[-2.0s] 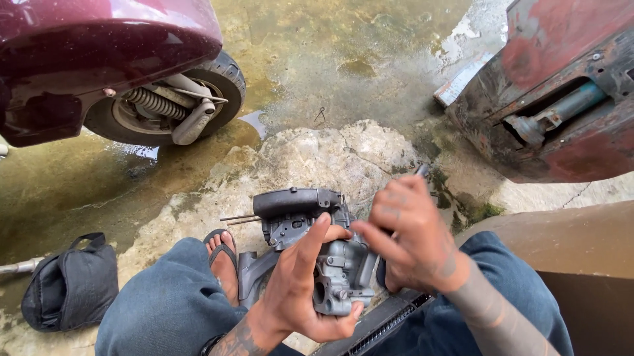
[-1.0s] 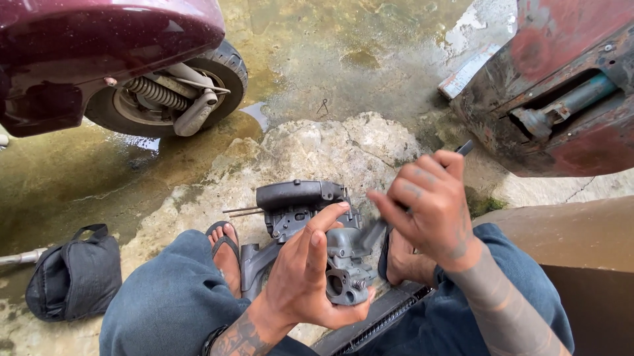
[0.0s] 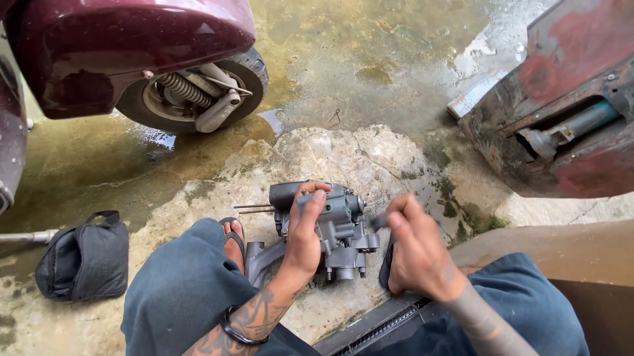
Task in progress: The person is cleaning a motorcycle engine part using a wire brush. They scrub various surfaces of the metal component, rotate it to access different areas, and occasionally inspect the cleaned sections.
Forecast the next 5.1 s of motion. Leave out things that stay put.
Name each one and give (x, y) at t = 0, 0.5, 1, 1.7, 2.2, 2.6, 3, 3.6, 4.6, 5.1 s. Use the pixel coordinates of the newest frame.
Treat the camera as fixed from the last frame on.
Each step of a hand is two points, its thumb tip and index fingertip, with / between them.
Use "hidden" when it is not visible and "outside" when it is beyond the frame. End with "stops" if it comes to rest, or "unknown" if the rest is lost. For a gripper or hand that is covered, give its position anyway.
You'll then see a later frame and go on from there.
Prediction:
small gray metal carburetor: (337, 214) (339, 211) (331, 211) (327, 211) (322, 209) (321, 209) (322, 210) (328, 206) (335, 218) (332, 221)
black wire brush: (396, 218) (419, 201) (405, 197) (386, 205) (365, 207) (365, 211) (364, 215) (368, 223) (388, 208) (384, 210)
left hand: (317, 194)/(326, 190) (334, 195)/(327, 188) (329, 198)/(320, 188) (318, 194)/(317, 186) (306, 194)/(304, 190) (304, 194)/(302, 191) (292, 193)/(299, 199) (312, 185)/(301, 196) (320, 193)/(310, 204) (318, 188)/(310, 199)
right hand: (389, 214)/(379, 220) (381, 202)/(398, 198) (368, 203)/(384, 198) (345, 213)/(357, 212) (354, 207)/(364, 202) (346, 214)/(349, 206) (350, 217)/(356, 209) (348, 229)/(348, 227) (348, 234)/(348, 232) (343, 237)/(347, 234)

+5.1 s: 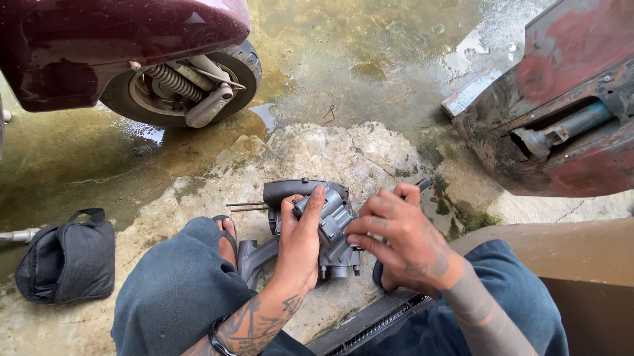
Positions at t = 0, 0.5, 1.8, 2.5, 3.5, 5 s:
small gray metal carburetor: (331, 220) (332, 217) (339, 220) (342, 226) (339, 226) (352, 242)
black wire brush: (386, 210) (396, 208) (400, 200) (402, 210) (398, 208) (433, 257)
left hand: (317, 185)/(308, 197) (316, 191)/(306, 203) (321, 196)/(317, 207) (326, 200)/(323, 215) (320, 196)/(320, 213) (346, 212)/(364, 227)
right hand: (344, 237)/(348, 234) (349, 229)/(355, 224) (366, 206)/(366, 205) (359, 229)/(360, 227) (356, 233)/(362, 232) (397, 269)/(400, 265)

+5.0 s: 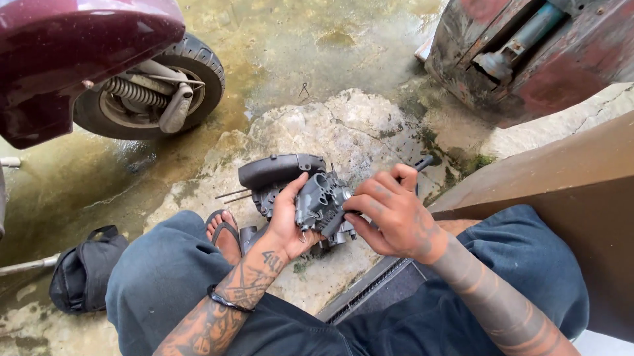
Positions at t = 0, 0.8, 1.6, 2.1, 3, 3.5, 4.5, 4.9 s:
small gray metal carburetor: (319, 203) (312, 222) (301, 206) (289, 194) (297, 205) (318, 211) (330, 239) (325, 230)
black wire brush: (376, 195) (364, 221) (340, 186) (335, 147) (350, 168) (352, 179) (368, 221) (372, 209)
left hand: (307, 175)/(330, 187) (303, 189)/(326, 201) (284, 179)/(308, 187) (272, 169)/(294, 173) (275, 184)/(288, 186) (300, 194)/(315, 196) (320, 221)/(331, 223) (314, 213)/(320, 219)
right hand: (344, 214)/(348, 209) (329, 239)/(338, 233) (333, 206)/(334, 192) (309, 180)/(328, 167) (319, 202)/(331, 192) (338, 190)/(344, 181) (358, 232)/(362, 224) (351, 224)/(356, 217)

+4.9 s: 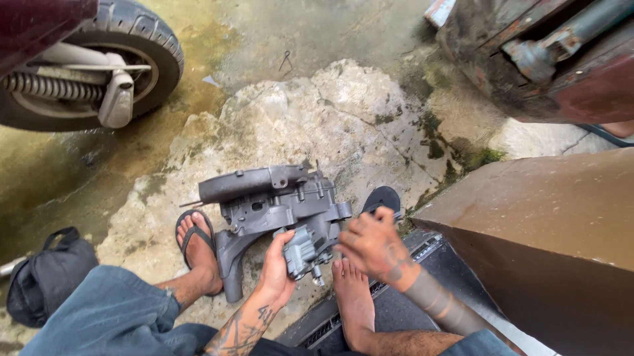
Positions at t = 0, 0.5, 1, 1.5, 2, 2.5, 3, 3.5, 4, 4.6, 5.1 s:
small gray metal carburetor: (304, 252) (293, 252) (289, 261) (291, 263) (300, 260) (316, 255) (349, 231) (374, 217) (376, 227) stops
black wire brush: (359, 232) (343, 229) (344, 235) (345, 240) (356, 222) (337, 231) (378, 210) (367, 186) (358, 166) (329, 153) (368, 161)
large gray engine casing: (277, 209) (277, 209) (277, 209) (277, 209) (277, 209) (277, 209) (277, 209) (277, 209) (278, 208) (279, 206) (300, 181)
left hand: (291, 232)/(299, 238) (279, 232)/(290, 236) (277, 241)/(292, 239) (279, 242)/(293, 242) (284, 241)/(297, 239) (305, 238)/(305, 241) (346, 246)/(327, 222) (202, 171)/(177, 171) (205, 182)/(199, 185) (219, 166)/(220, 178) (272, 103)/(271, 119)
right hand: (333, 250)/(340, 240) (322, 243)/(333, 238) (327, 247)/(334, 241) (341, 249)/(343, 251) (350, 225)/(358, 233) (317, 262)/(337, 243) (354, 230)/(375, 221) (371, 222)/(387, 205) (340, 180)/(358, 177) (319, 160)/(325, 157) (358, 168)/(362, 164)

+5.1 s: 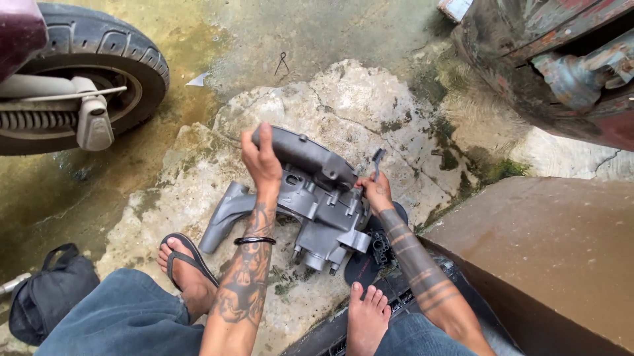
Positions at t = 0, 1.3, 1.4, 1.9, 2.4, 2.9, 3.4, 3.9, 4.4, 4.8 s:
small gray metal carburetor: (381, 247) (381, 247) (381, 247) (381, 247) (381, 247) (381, 247) (381, 247) (381, 247) (379, 244) (383, 215)
black wire brush: (376, 171) (370, 182) (373, 191) (381, 193) (382, 178) (335, 75) (304, 101) (351, 119) (383, 171) (399, 197)
large gray engine casing: (302, 196) (292, 176) (300, 169) (300, 169) (300, 169) (303, 165) (287, 173) (286, 180) (291, 166) (307, 153)
left hand: (265, 125)/(266, 139) (289, 126)/(276, 96) (278, 153)/(275, 115) (252, 192)/(258, 161) (280, 170)/(253, 140) (293, 136)/(267, 123) (291, 146)/(261, 129) (280, 161)/(257, 130) (282, 152)/(268, 119) (284, 148)/(268, 116)
right hand: (365, 179)/(370, 175) (356, 190)/(359, 190) (366, 203)/(367, 206) (378, 201)/(376, 207) (384, 185)/(374, 186) (294, 94)/(318, 95) (277, 127)/(291, 118) (320, 121)/(343, 122) (372, 261)/(392, 242) (379, 218)/(399, 207)

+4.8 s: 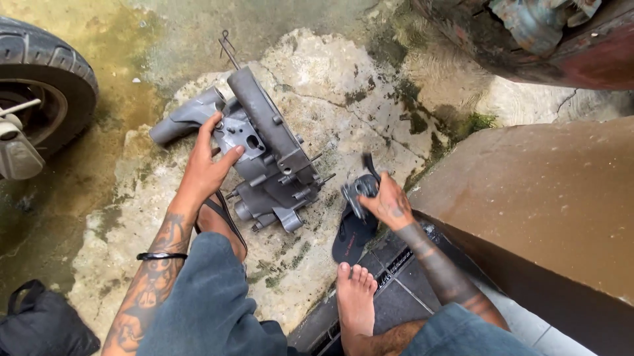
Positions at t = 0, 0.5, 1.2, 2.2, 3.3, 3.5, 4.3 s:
small gray metal carburetor: (361, 193) (333, 119) (352, 106) (404, 157) (260, 227) (246, 204) (210, 140)
black wire brush: (373, 172) (340, 107) (387, 85) (476, 141) hidden hidden (492, 105)
large gray engine casing: (263, 153) (256, 168) (126, 269) stops
left hand: (242, 146)/(219, 113) (243, 148)/(221, 116) (197, 132)/(165, 91) (209, 118)/(214, 104) (252, 147)/(303, 133) (207, 135)/(258, 153) (167, 129)/(188, 124)
right hand: (357, 197)/(375, 182) (333, 126)/(348, 113) (351, 118)/(378, 100) (415, 178)/(451, 154) (277, 235)/(262, 238) (264, 219)/(241, 206) (435, 128)/(474, 108)

